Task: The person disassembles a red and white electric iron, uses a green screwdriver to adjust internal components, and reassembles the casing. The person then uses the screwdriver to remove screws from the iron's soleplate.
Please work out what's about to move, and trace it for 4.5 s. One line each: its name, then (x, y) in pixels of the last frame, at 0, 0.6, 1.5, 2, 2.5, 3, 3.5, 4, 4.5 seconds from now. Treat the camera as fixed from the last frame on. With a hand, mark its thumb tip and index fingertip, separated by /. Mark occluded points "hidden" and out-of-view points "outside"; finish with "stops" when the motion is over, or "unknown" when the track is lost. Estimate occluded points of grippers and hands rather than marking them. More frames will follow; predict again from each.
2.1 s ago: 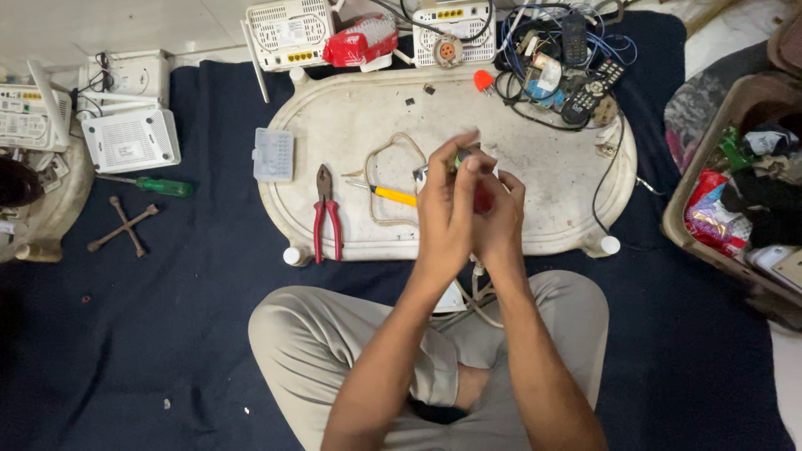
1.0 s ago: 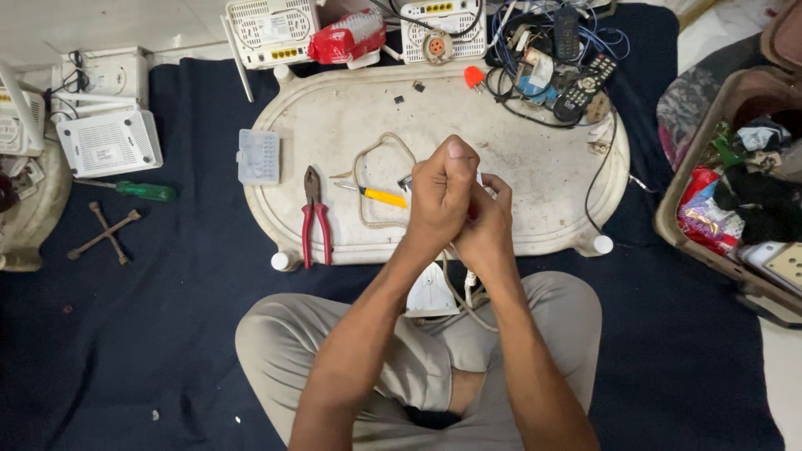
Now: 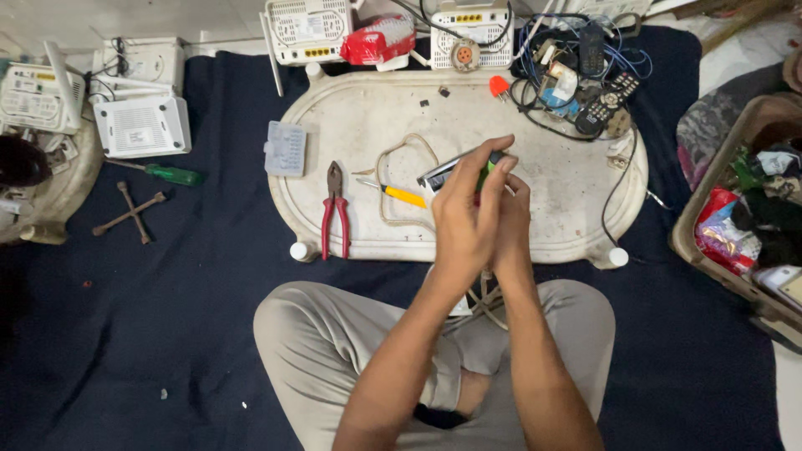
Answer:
red and white electric iron: (459, 185) (456, 199) (485, 201) (477, 200) (482, 197) (474, 199) (468, 203) stops
small light-green screwdriver: (489, 169) hidden hidden hidden hidden (386, 177) (399, 190) (372, 210) (372, 217)
left hand: (502, 167)/(502, 143) (481, 152)/(487, 165) (474, 158)/(484, 147) (466, 147)/(480, 163) (443, 139)/(454, 150) (351, 169)/(355, 157) (402, 200)/(403, 195) (386, 215)/(379, 210) (422, 207)/(425, 188)
right hand: (466, 199)/(474, 181) (453, 218)/(468, 198) (463, 210)/(477, 182) (461, 215)/(469, 184) (463, 213)/(487, 163) (464, 202)/(507, 152) (455, 207)/(493, 165) (473, 191)/(494, 167) (505, 185)/(492, 170)

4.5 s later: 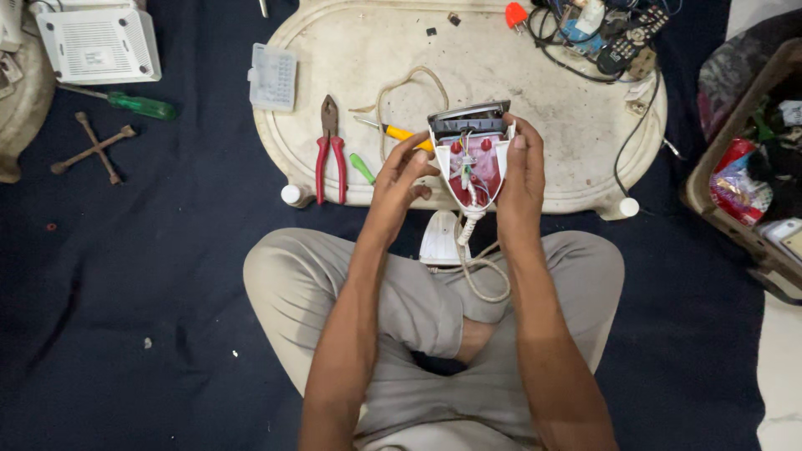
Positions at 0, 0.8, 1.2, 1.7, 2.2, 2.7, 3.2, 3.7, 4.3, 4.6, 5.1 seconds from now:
red and white electric iron: (471, 155) (464, 175) (462, 177) (447, 185) (452, 169) (465, 146) (438, 146) (439, 142) (462, 137) (468, 140) (483, 145)
left hand: (422, 160)/(424, 138) (459, 196)/(429, 132) (458, 198)/(433, 143) (449, 192)/(428, 140) (443, 194)/(434, 152) (448, 193)/(427, 145) (450, 185)/(394, 148) (450, 190)/(390, 146) (452, 203)/(408, 127) (448, 207)/(409, 129) (454, 206)/(428, 118)
right hand: (522, 139)/(505, 121) (492, 146)/(501, 119) (485, 169)/(513, 125) (463, 185)/(487, 143) (513, 159)/(466, 158) (486, 168)/(478, 150) (430, 206)/(471, 156) (424, 220)/(473, 156) (506, 155)/(551, 109) (498, 141)/(536, 76) (517, 152)/(546, 84)

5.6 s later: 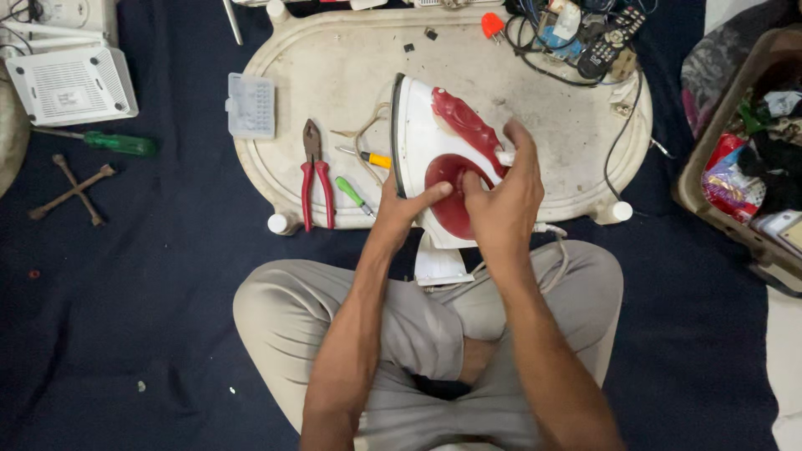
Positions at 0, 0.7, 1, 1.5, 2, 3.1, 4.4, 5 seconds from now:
red and white electric iron: (449, 160) (430, 169) (430, 170) (446, 183) (455, 183) (454, 195) (449, 185) (455, 182)
left hand: (444, 189)/(430, 156) (427, 181)/(410, 138) (423, 182)/(407, 137) (436, 202)/(420, 139) (444, 201)/(420, 133) (450, 184)/(434, 146) (437, 153)/(417, 140) (440, 158)/(431, 146)
right hand: (474, 170)/(513, 118) (425, 187)/(469, 158) (468, 169)/(464, 146) (466, 150)/(478, 111) (493, 150)/(496, 116) (473, 165)/(488, 137) (462, 144)/(473, 117) (475, 142)/(482, 119)

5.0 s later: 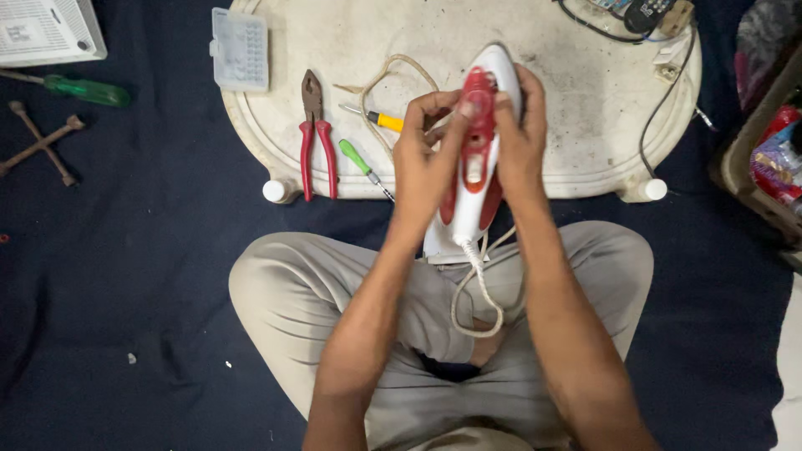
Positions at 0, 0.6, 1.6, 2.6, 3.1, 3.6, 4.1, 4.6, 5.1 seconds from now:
red and white electric iron: (476, 144) (478, 148) (477, 152) (474, 157) (471, 159) (464, 160) (458, 160) (457, 159) (465, 164)
left hand: (463, 116)/(452, 99) (415, 169)/(403, 165) (449, 135)/(446, 120) (475, 128)/(472, 110) (468, 114)/(460, 99) (451, 108)/(443, 101) (455, 116)/(442, 113) stops
right hand: (502, 96)/(513, 68) (503, 102)/(510, 72) (496, 108)/(508, 77) (483, 125)/(500, 87) (480, 131)/(497, 92) (466, 122)/(485, 85) (460, 127)/(479, 88) (460, 134)/(478, 88) (477, 96)/(466, 96)

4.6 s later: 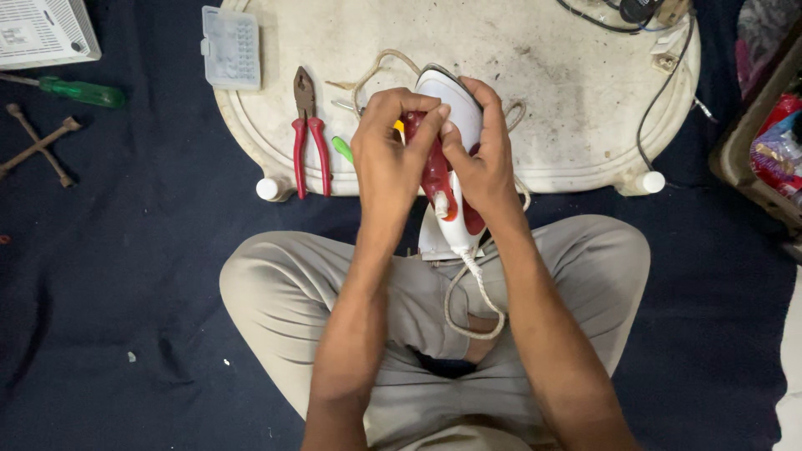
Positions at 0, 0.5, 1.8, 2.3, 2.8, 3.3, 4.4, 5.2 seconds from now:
left hand: (442, 114)/(429, 106) (445, 118)/(431, 111) (452, 123)/(441, 115) (428, 109)/(422, 106) (445, 113)/(436, 104) (444, 114)/(437, 98) (443, 122)/(436, 113) (427, 126)/(420, 120)
right hand: (449, 130)/(466, 82) (466, 91)/(455, 91) (464, 106)/(462, 86) (449, 124)/(466, 82) (447, 129)/(466, 83) (446, 128)/(459, 81) (448, 119)/(463, 79) (442, 121)/(447, 84)

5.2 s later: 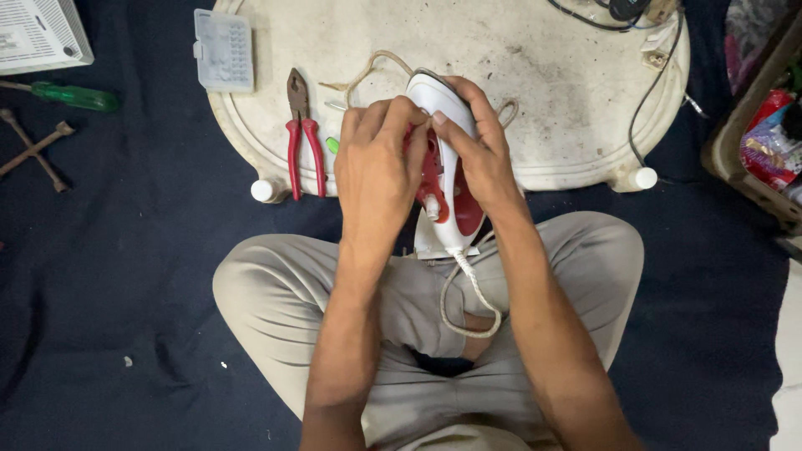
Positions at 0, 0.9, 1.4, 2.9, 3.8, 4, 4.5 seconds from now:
left hand: (423, 125)/(415, 119) (432, 132)/(423, 124) (434, 123)/(426, 122) (430, 136)/(407, 113) (403, 140)/(387, 122) (413, 128)/(402, 103) (450, 174)/(403, 146)
right hand: (438, 120)/(443, 84) (444, 126)/(455, 88) (442, 134)/(456, 83) (447, 136)/(468, 83) (438, 143)/(459, 87) (450, 134)/(473, 77) (474, 129)/(488, 79)

